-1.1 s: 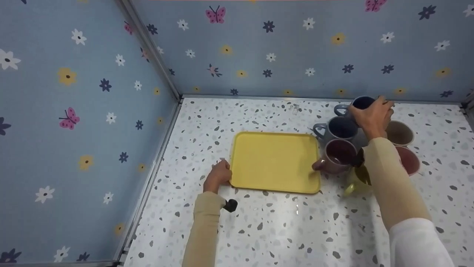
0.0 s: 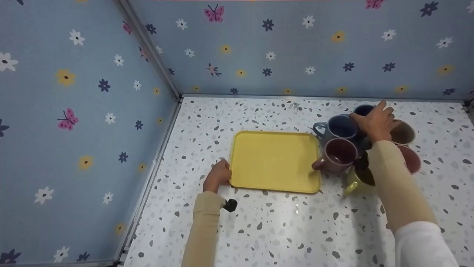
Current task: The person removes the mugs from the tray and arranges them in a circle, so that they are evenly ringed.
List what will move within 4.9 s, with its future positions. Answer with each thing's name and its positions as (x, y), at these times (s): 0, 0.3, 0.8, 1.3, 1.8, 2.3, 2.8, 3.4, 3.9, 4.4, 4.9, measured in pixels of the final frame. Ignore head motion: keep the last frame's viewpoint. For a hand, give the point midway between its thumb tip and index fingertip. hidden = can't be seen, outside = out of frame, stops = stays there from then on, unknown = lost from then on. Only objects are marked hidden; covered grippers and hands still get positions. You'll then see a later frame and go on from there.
right hand: (360, 104) (358, 108) (368, 107) (376, 111) (377, 112) (379, 113) (377, 116) (377, 118) (376, 116) (352, 113) (328, 118)

